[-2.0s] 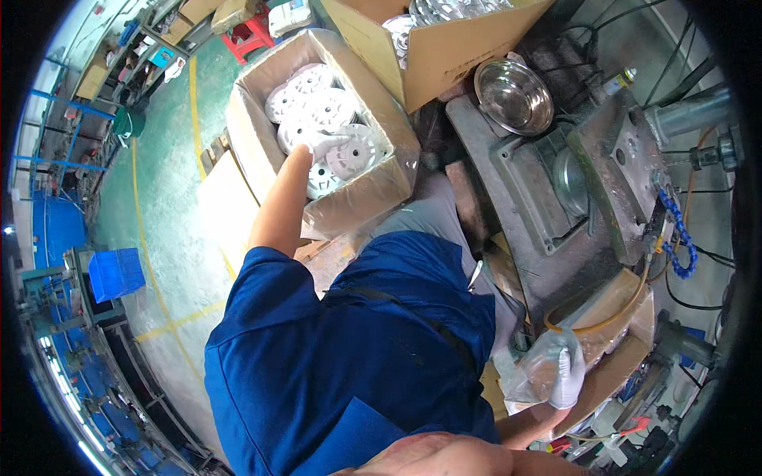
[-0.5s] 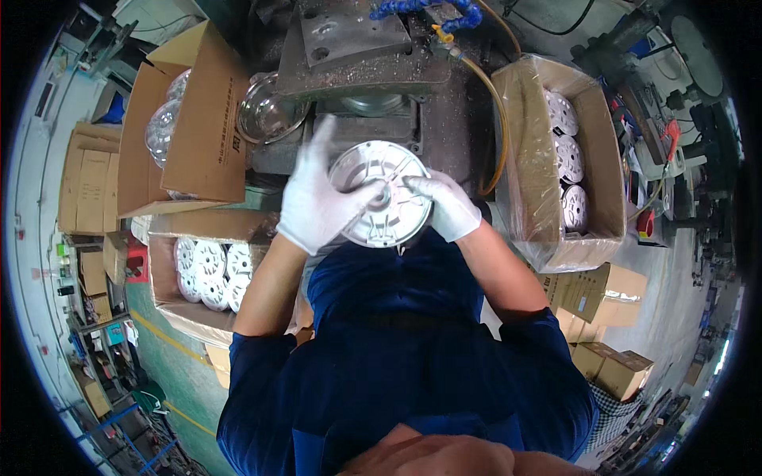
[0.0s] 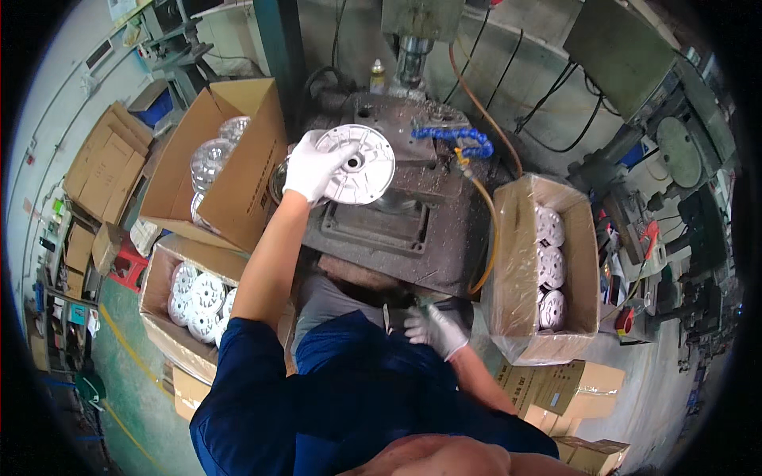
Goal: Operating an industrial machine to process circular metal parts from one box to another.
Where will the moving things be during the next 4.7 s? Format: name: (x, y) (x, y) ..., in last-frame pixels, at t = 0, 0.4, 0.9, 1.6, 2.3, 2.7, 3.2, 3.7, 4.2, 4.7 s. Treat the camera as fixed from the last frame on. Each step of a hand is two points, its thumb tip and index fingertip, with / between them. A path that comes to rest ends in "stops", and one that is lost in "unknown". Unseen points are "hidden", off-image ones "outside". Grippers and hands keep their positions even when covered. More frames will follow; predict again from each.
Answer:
round silver metal disc: (354, 164) (376, 126) (379, 128) (377, 128) (381, 128) (381, 128) (380, 128) (379, 128) (378, 120) (257, 224)
left hand: (354, 149)/(335, 138) (374, 109)/(346, 107) (374, 111)/(347, 120) (374, 113)/(346, 115) (376, 114)/(349, 116) (377, 114)/(346, 116) (376, 114)/(348, 116) (376, 112)/(346, 115) (358, 107)/(347, 110) (286, 214)/(286, 200)
right hand: (432, 304)/(409, 311) (432, 311)/(415, 317) (426, 312)/(416, 316) (411, 306)/(398, 314) (407, 302)/(390, 308) (408, 302)/(392, 309) (408, 301)/(391, 308) (407, 301)/(391, 307) (408, 299)/(393, 305) (393, 319)/(386, 304)

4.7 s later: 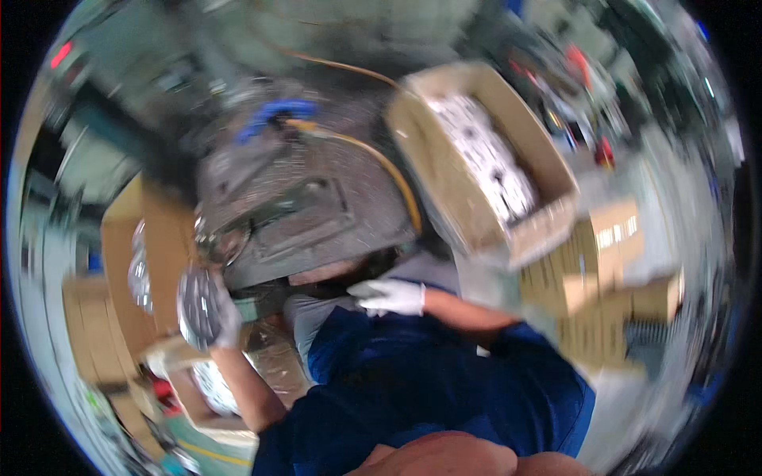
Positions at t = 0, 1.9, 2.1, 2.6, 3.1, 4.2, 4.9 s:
round silver metal disc: hidden hidden (222, 375) (235, 371) (210, 388) (323, 295) (227, 157)
left hand: (212, 283)/(206, 270) (213, 364)/(210, 360) (185, 410)/(191, 404) (220, 392)/(225, 392) (201, 396)/(202, 394) (309, 279)/(302, 268) (224, 140)/(201, 161)
right hand: (362, 305)/(352, 292) (502, 183)/(499, 176) (514, 167)/(515, 159) (421, 255)/(423, 249) (420, 257)/(419, 253) (358, 275)/(345, 271) (402, 280)/(399, 284)

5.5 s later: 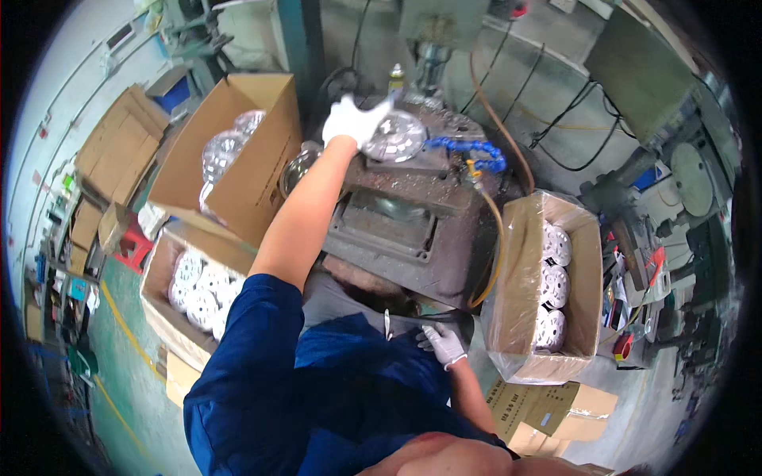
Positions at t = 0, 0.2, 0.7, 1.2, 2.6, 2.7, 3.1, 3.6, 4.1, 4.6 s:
flat gray metal bar: hidden hidden hidden hidden (390, 116) (394, 127) (405, 122) (287, 181) hidden hidden
left hand: (386, 110)/(346, 105) (300, 135)/(277, 135) (304, 200)/(303, 195) (290, 210)/(288, 210) (373, 134)/(372, 118) (381, 144)/(380, 127) (384, 142)/(384, 129) (281, 184)/(280, 178) (297, 190)/(274, 188) (398, 118)/(364, 110)
right hand: (425, 327)/(422, 329) (443, 333)/(438, 334) (437, 333)/(436, 336) (431, 330)/(436, 331) (430, 327)/(432, 329) (430, 328)/(434, 329) (430, 328)/(436, 327) (433, 329)/(435, 329) stops

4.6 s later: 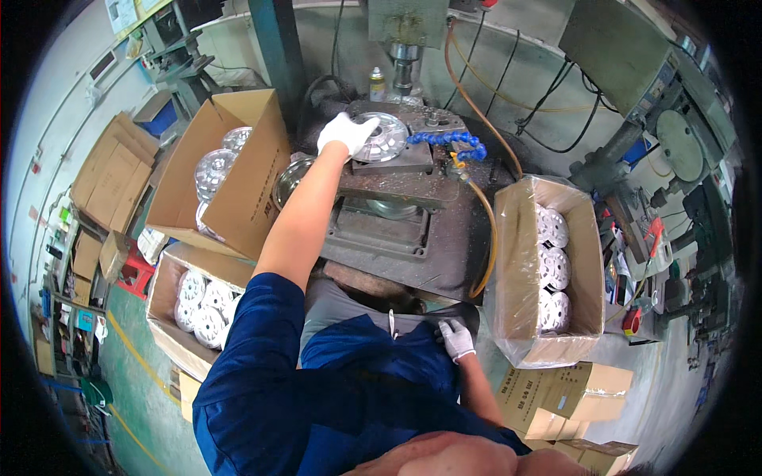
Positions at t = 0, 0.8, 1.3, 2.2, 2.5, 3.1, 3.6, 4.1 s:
round silver metal disc: (376, 137) (382, 136) (382, 137) (361, 129) (358, 129) (272, 185) (446, 304) (563, 241)
left hand: (382, 121)/(349, 117) (381, 124)/(351, 124) (382, 124)/(351, 123) (362, 111)/(342, 121) (359, 106)/(340, 117) (277, 167)/(289, 162) (396, 275)/(404, 293) (325, 262)/(339, 277)
right hand: (443, 325)/(442, 326) (402, 309)/(389, 317) (401, 312)/(388, 319) (385, 301)/(373, 308) (386, 299)/(373, 305) (392, 318)/(385, 315) (475, 306)/(477, 289) (568, 247)/(565, 247)

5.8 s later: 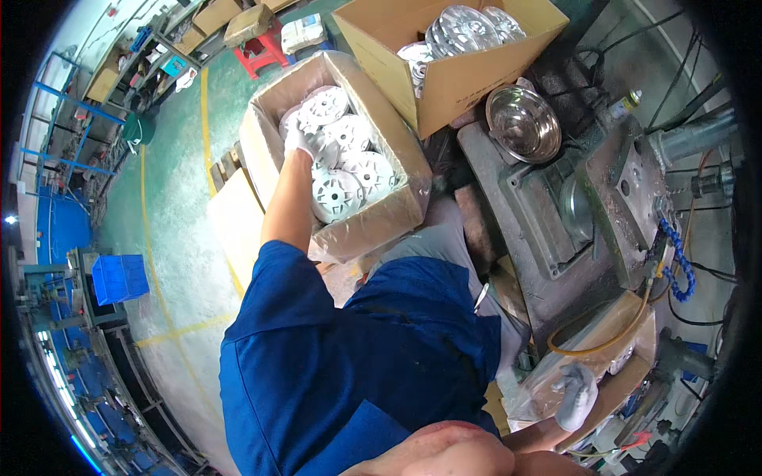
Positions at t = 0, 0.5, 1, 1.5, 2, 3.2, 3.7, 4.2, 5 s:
round silver metal disc: (325, 106) (323, 100) (306, 105) (547, 266) (567, 258) (613, 155) stops
left hand: (295, 119)/(307, 123) (308, 100)/(302, 114) (288, 112)/(292, 101) (518, 285)/(521, 278) (590, 267)/(597, 213) (635, 154)/(601, 122) (632, 151)/(605, 120) (635, 154)/(609, 124) unknown
right hand: (584, 390)/(577, 364) (581, 392)/(570, 369) (574, 375)/(566, 354) (583, 302)/(554, 276) (583, 293)/(584, 268) (508, 315)/(502, 306) (501, 304)/(487, 296) (497, 295)/(483, 287) (493, 295)/(481, 288)

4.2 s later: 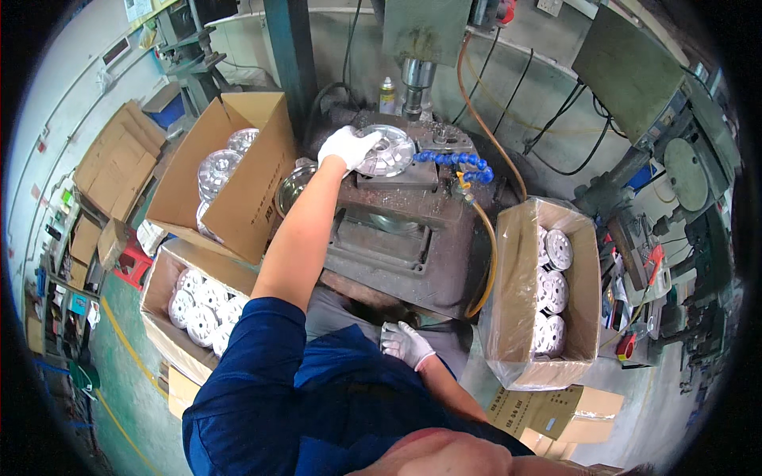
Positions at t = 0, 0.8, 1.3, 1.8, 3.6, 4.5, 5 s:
round silver metal disc: (383, 151) (382, 151) (381, 151) (379, 151) (389, 327) (551, 286) (557, 291)
right hand: (402, 321)/(386, 326) (401, 323)/(387, 327) (399, 322)/(382, 327) (398, 322)/(382, 325) (431, 330)/(431, 321) (555, 298)/(549, 301) (573, 300)/(569, 307)

